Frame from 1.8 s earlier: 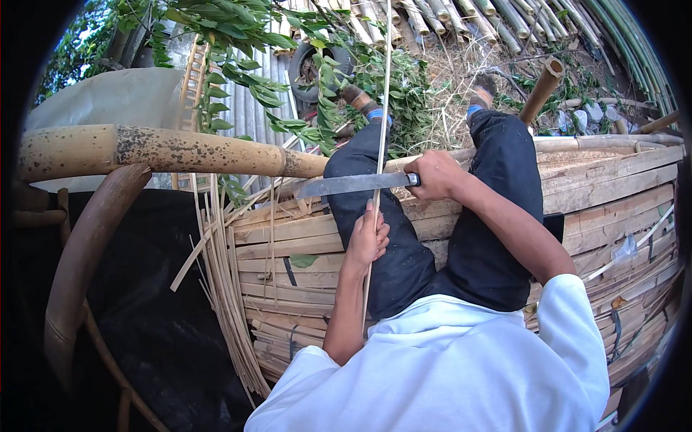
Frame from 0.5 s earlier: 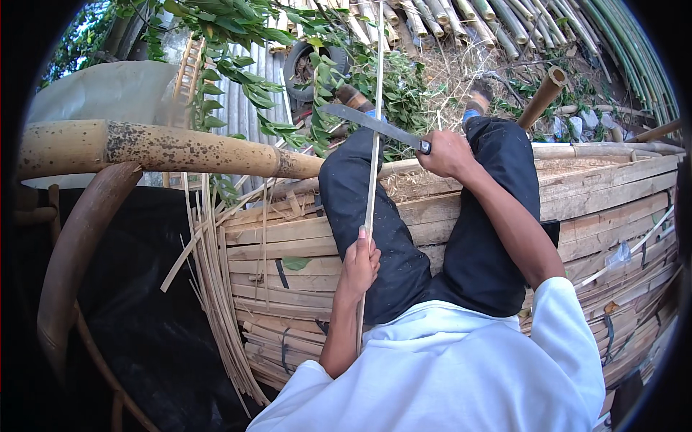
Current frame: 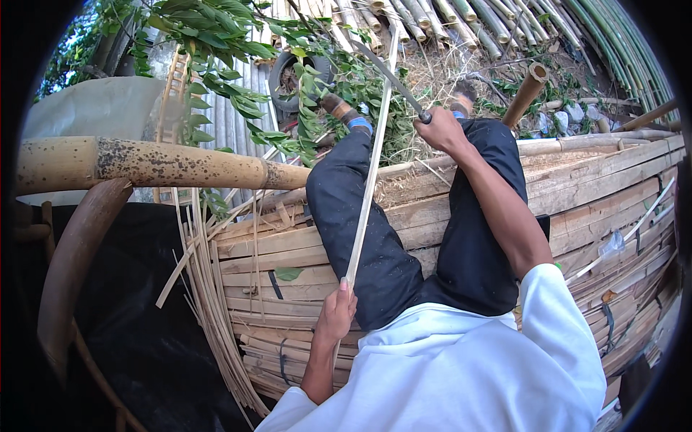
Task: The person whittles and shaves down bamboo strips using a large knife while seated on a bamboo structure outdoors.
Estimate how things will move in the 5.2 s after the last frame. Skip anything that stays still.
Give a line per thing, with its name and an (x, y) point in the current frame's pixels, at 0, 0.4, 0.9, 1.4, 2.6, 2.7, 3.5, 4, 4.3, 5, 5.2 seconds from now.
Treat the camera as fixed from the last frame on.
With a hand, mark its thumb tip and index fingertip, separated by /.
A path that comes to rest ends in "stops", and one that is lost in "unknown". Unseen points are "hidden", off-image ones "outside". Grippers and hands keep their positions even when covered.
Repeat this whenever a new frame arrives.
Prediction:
large knife with black handle: (394, 81) (376, 111) (370, 111) (393, 78) (339, 184) (338, 197) (346, 156) (338, 196) (340, 191) (346, 174) (355, 130)
long pale bamboo strip: (372, 178) (370, 179) (368, 188) (368, 188) (348, 144) (347, 145) (356, 145) (357, 153) (355, 156) (348, 163) (348, 163)
left hand: (339, 275)/(349, 298) (335, 283)/(347, 305) (337, 287)/(347, 310) (332, 290)/(342, 312) (342, 202)/(348, 211) (341, 201)/(346, 208) (352, 214)/(340, 213) (354, 217)/(343, 212) (350, 221)/(343, 216) (346, 239)/(337, 230) (348, 248)/(338, 237)
right hand: (414, 126)/(423, 133) (412, 128)/(419, 131) (413, 123)/(419, 126) (419, 114)/(424, 117) (385, 186)/(384, 177) (385, 193)/(383, 184) (393, 175)/(398, 171) (390, 192)/(389, 186) (392, 185)/(393, 179) (394, 163)/(399, 162) (400, 147)/(404, 148)

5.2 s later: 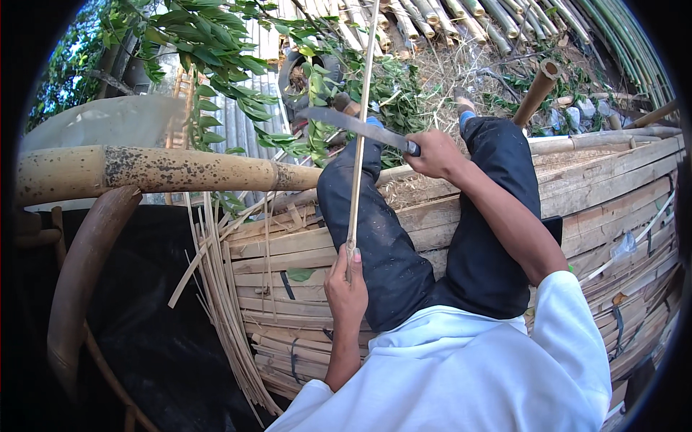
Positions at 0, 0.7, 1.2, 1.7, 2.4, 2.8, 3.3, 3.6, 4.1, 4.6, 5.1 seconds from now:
large knife with black handle: (364, 130) (381, 96) (373, 107) (378, 98) (399, 84) (367, 178) (454, 96) (436, 115) (338, 218) (346, 186) (338, 212)
long pale bamboo strip: (358, 164) (368, 155) (366, 162) (370, 172) (368, 176) (353, 182) (378, 185) (341, 163) (364, 137) (355, 142) (351, 144)
left hand: (358, 250)/(348, 239) (358, 253)/(350, 244) (356, 268)/(350, 259) (353, 280)/(346, 270) (342, 292)/(338, 283) (338, 299)/(334, 291) (339, 299)/(336, 287) (329, 277)/(340, 271) (354, 226)/(348, 223) (359, 228)/(349, 227) (353, 231)/(340, 226)
right hand: (411, 148)/(415, 148) (414, 133)/(417, 137) (415, 136)/(417, 137) (420, 136)/(423, 135) (419, 133)/(422, 129) (416, 146)/(421, 143) (441, 105)/(443, 114) (420, 121)/(426, 128) (387, 210)/(386, 199) (399, 186)/(401, 179) (389, 210)/(390, 200)

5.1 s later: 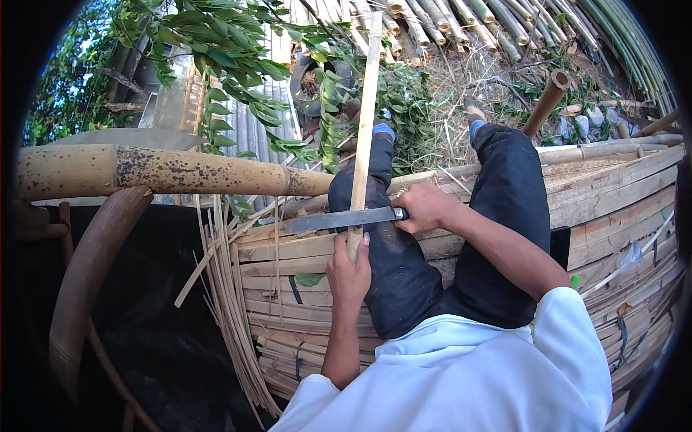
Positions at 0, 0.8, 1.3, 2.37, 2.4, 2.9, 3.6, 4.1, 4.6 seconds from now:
large knife with black handle: (349, 218) (354, 205) (355, 210) (424, 76) (424, 78) (355, 210) (341, 230) (345, 215) (350, 215)
long pale bamboo strip: (363, 151) (374, 152) (371, 154) (381, 175) (383, 176) (360, 161) (376, 166) stops
left hand: (364, 238)/(351, 232) (372, 232)/(360, 228) (370, 238)/(359, 237) (351, 286)/(342, 279) (352, 286)/(342, 279) (367, 246)/(359, 245) (373, 232)/(369, 222) (366, 236)/(361, 222) (369, 233)/(363, 220)
right hand: (400, 217)/(400, 207) (407, 199)/(409, 193) (402, 200)/(406, 194) (430, 131)/(439, 136) (430, 131)/(438, 136) (404, 212)/(401, 201) (398, 230)/(394, 220) (404, 217)/(402, 207) (405, 207)/(406, 199)

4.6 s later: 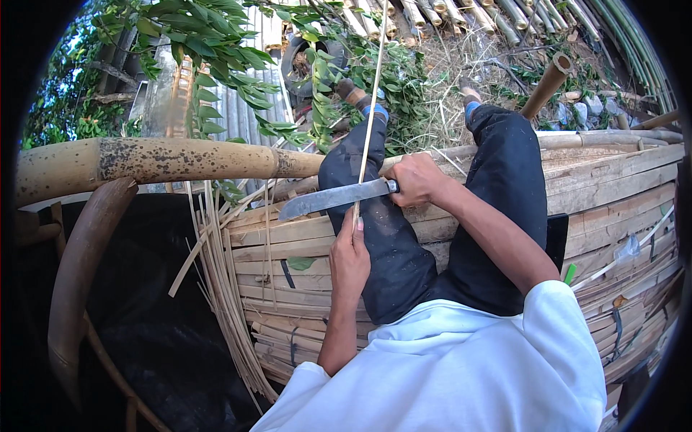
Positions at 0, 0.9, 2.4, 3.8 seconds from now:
large knife with black handle: (341, 195) (339, 200) (363, 130) (407, 108)
long pale bamboo strip: (367, 146) (372, 151) (372, 161) (377, 96)
left hand: (359, 214)/(353, 201) (360, 226)/(356, 212) (344, 269)/(339, 252) (372, 221)/(355, 203)
right hand: (397, 187)/(398, 179) (394, 198)/(396, 192) (415, 138)/(422, 136) (395, 175)/(400, 176)

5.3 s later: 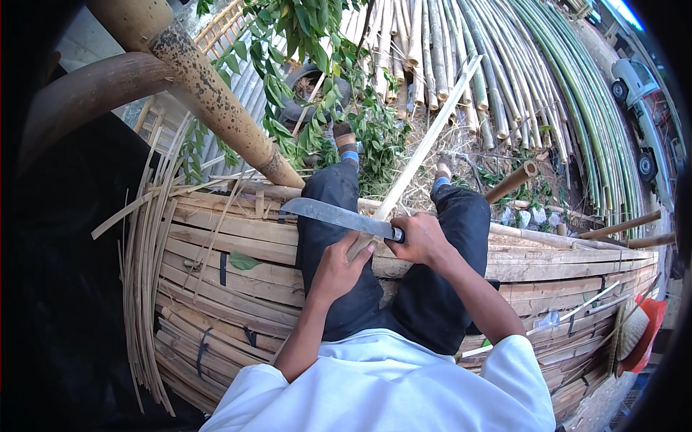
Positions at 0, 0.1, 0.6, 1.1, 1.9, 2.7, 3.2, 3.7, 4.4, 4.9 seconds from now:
large knife with black handle: (346, 218) (347, 223) (415, 154) (417, 143) (458, 151) (431, 137) (380, 179) (380, 167) (411, 128) (458, 147)
long pale bamboo strip: (419, 157) (419, 159) (404, 178) (404, 171) (410, 179) (397, 167) (384, 177) (371, 185) (371, 179) (370, 176)
left hand: (372, 244)/(366, 233) (374, 244)/(367, 231) (364, 253)/(360, 242) (358, 255)/(357, 243) (356, 266)/(354, 254) (348, 252)/(340, 241) (330, 260)/(323, 250) (319, 272)/(310, 264) (315, 271)/(308, 267) (315, 266)/(309, 264)
right hand: (389, 237)/(398, 231) (394, 234)/(401, 228) (443, 182)/(449, 185) (437, 182)/(445, 186) (461, 154)/(463, 166) (437, 174)/(445, 177) (418, 199)/(424, 193) (418, 191)/(424, 192) (427, 165)/(430, 170) (443, 150)/(441, 163)

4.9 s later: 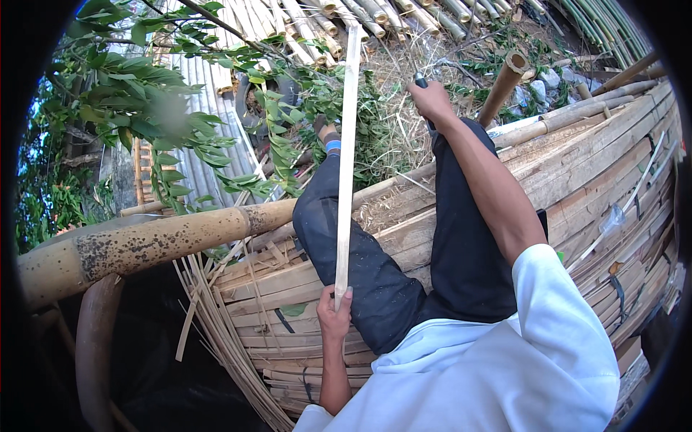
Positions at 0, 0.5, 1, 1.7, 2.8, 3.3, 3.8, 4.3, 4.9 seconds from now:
large knife with black handle: (417, 73) (329, 221) (331, 243) (336, 206) (354, 119) (340, 154) (364, 89) (367, 76) (409, 83)
long pale bamboo strip: (347, 167) (357, 181) (350, 182) (349, 191) (356, 215) (348, 205) (353, 204) (356, 213) (378, 191)
left hand: (346, 288)/(343, 286) (355, 253)/(348, 245) (359, 247)/(353, 240) (354, 253)/(352, 254) (355, 335)/(354, 334) (354, 330)/(352, 329) (354, 332)/(351, 332) stops
right hand: (403, 88)/(411, 101) (383, 214)/(381, 202) (384, 231)/(387, 221) (392, 194)/(397, 185) (407, 128)/(416, 124) (398, 146)/(403, 140) (409, 115)/(417, 114) (407, 114)/(413, 112) (408, 94)/(415, 99)

